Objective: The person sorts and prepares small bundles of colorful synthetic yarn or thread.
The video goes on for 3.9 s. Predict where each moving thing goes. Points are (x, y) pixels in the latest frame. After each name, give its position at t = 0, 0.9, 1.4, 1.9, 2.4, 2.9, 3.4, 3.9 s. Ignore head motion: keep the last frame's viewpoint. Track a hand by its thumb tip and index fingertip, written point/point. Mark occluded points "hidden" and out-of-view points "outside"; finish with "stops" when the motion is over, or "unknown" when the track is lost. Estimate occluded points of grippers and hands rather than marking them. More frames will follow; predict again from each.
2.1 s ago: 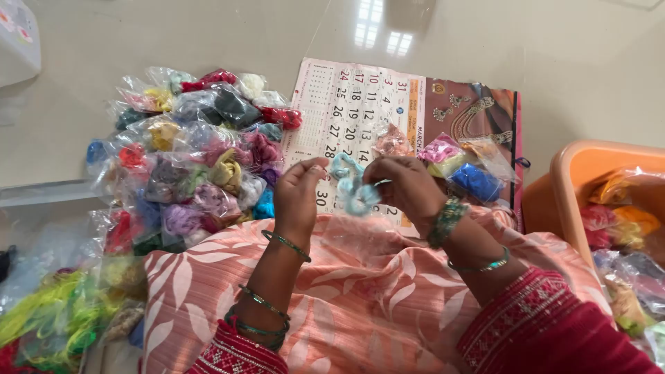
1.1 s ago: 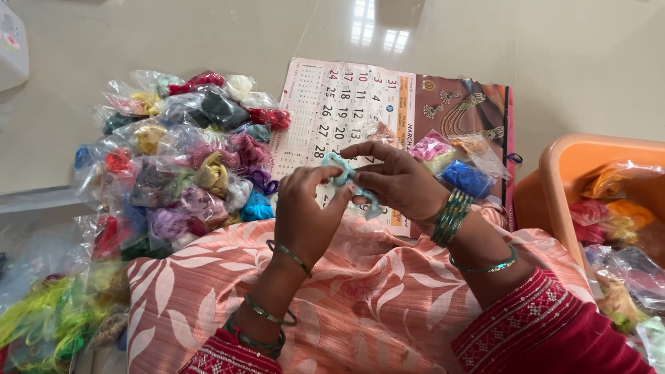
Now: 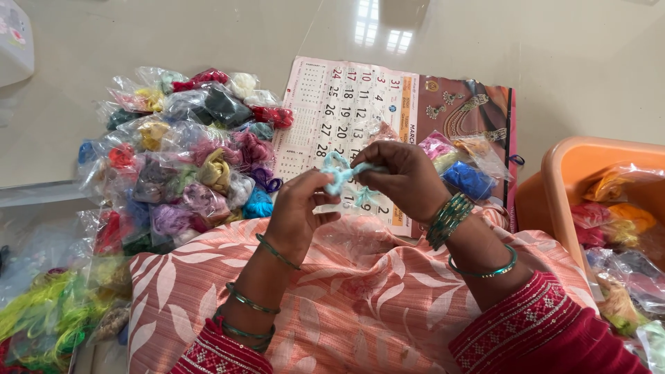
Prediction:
light blue thread skein: (343, 178) (341, 181) (341, 174) (352, 190) (341, 184) (335, 177) (344, 176) (329, 167)
left hand: (323, 176)/(333, 182) (336, 186)/(351, 193) (335, 180)/(332, 159) (345, 184)/(345, 169) (325, 184)/(332, 183) (325, 172)/(324, 171) (324, 167)/(334, 172) (279, 165)/(287, 160)
right hand: (361, 176)/(357, 168) (354, 183)/(339, 166) (361, 174)/(358, 170) (359, 174)/(357, 183) (361, 166)/(359, 177) (361, 174)/(361, 184) (370, 153)/(359, 156) (403, 162)/(393, 159)

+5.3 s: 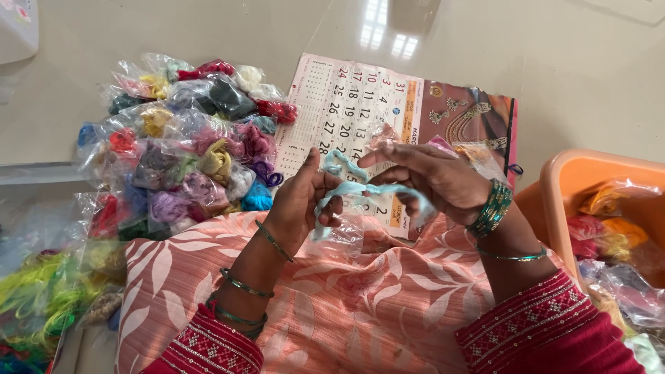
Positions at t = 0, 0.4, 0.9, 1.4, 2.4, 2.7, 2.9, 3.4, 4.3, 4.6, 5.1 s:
light blue thread skein: (364, 190) (357, 187) (370, 182) (370, 175) (379, 175) (377, 182) (364, 195) (346, 184) (350, 178) (347, 187) (345, 202)
left hand: (310, 150)/(341, 188) (325, 156)/(356, 195) (336, 162)/(369, 202) (330, 153)/(373, 193) (356, 201)/(356, 206) (361, 205)/(368, 203) (349, 196)/(359, 188) (343, 181)/(347, 171) (346, 180)/(337, 167) (339, 183)/(335, 176) (337, 183)/(331, 181)
right hand: (393, 149)/(366, 164) (394, 166)/(380, 158) (425, 129)/(417, 121) (431, 123)/(425, 117) (406, 147)/(394, 145) (408, 152)/(393, 148) (416, 196)/(404, 197) (356, 194)/(350, 196) (356, 181)/(358, 176) (352, 191)/(351, 182) (351, 222)/(347, 200)

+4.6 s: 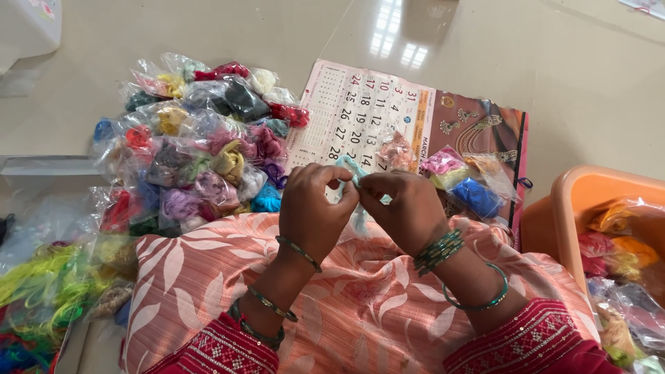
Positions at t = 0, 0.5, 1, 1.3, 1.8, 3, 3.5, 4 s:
light blue thread skein: (357, 189) (355, 204) (352, 200) (353, 203) (354, 203) (348, 211) (363, 192) (360, 187)
left hand: (350, 185)/(346, 178) (348, 185)/(342, 182) (349, 187)/(345, 182) (354, 192)/(347, 190) (355, 194)/(351, 194) (358, 197)/(344, 194) (352, 182)/(356, 186) (351, 182)/(356, 182)
right hand: (363, 193)/(362, 184) (360, 224)/(357, 202) (358, 201)/(357, 180) (358, 207)/(361, 188) (354, 205)/(368, 195) (354, 211)/(365, 198) (376, 186)/(376, 188) (371, 186)/(370, 182)

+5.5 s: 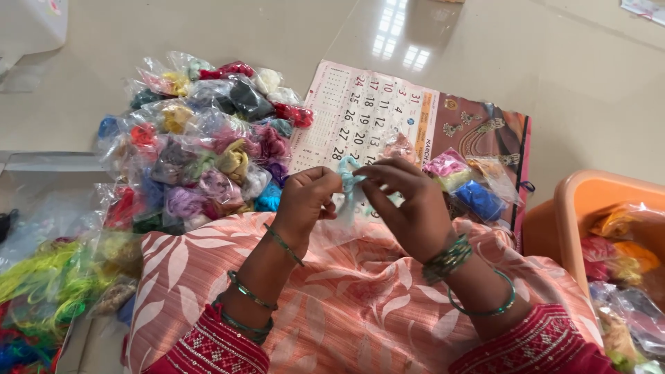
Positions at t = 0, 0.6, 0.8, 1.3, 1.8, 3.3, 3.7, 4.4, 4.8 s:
left hand: (338, 178)/(340, 190) (340, 177)/(342, 176) (341, 177)/(343, 177) (345, 181)/(347, 187) (338, 177)/(338, 185) (349, 170)/(346, 184) (320, 161)/(317, 170) (354, 188)/(350, 181) (333, 179)/(339, 177)
right hand: (365, 188)/(359, 173) (371, 190)/(363, 180) (367, 190)/(364, 165) (362, 191)/(357, 176) (374, 178)/(366, 174) (368, 185)/(367, 173) (362, 191)/(358, 177) (378, 180)/(378, 170) (375, 184)/(375, 175)

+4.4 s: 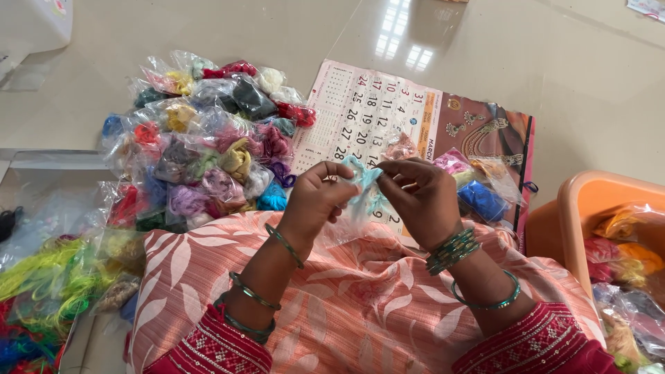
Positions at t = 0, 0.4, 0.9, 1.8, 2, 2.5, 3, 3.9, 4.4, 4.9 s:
light blue thread skein: (365, 185) (357, 184) (350, 187) (342, 198) (339, 192) (350, 183) (364, 178) (359, 178) (342, 194) (348, 191)
left hand: (356, 187)/(351, 179) (335, 177)/(341, 175) (344, 179)/(343, 182) (338, 173)/(339, 192) (326, 170)/(333, 187) (335, 168)/(343, 182) (342, 176)/(342, 146) (334, 163)/(336, 161) (313, 157)/(320, 159) (324, 160)/(336, 161)
right hand: (380, 178)/(380, 168) (376, 182)/(377, 173) (361, 198)/(356, 180) (358, 209)/(353, 200) (358, 221)/(352, 213) (358, 201)/(349, 175) (375, 188)/(369, 172) (383, 179)/(370, 189) (371, 217)/(366, 230) (384, 180)/(369, 163)

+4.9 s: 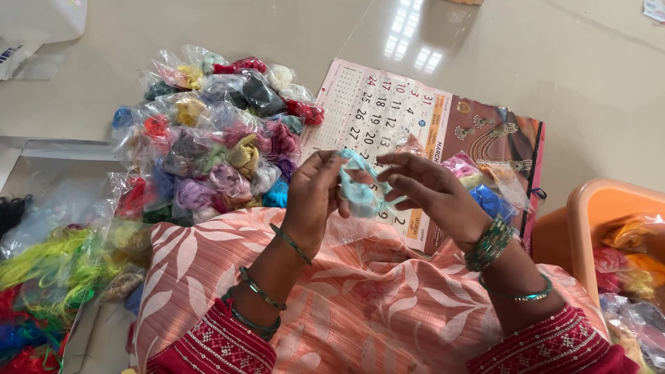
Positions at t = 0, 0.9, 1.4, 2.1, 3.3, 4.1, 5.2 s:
light blue thread skein: (359, 189) (341, 195) (335, 202) (392, 174) (439, 135) (396, 161) (418, 154)
left hand: (336, 157)/(347, 159) (325, 155)/(334, 159) (319, 153)/(321, 150) (375, 196)/(362, 193) (352, 199)/(345, 203) (330, 171)/(325, 177) (330, 179)/(342, 182)
right hand: (396, 179)/(380, 161) (378, 267)/(354, 235) (369, 269)/(352, 242) (429, 153)/(427, 154) (456, 149)/(475, 101) (452, 158)/(466, 153) (508, 131)/(496, 124)

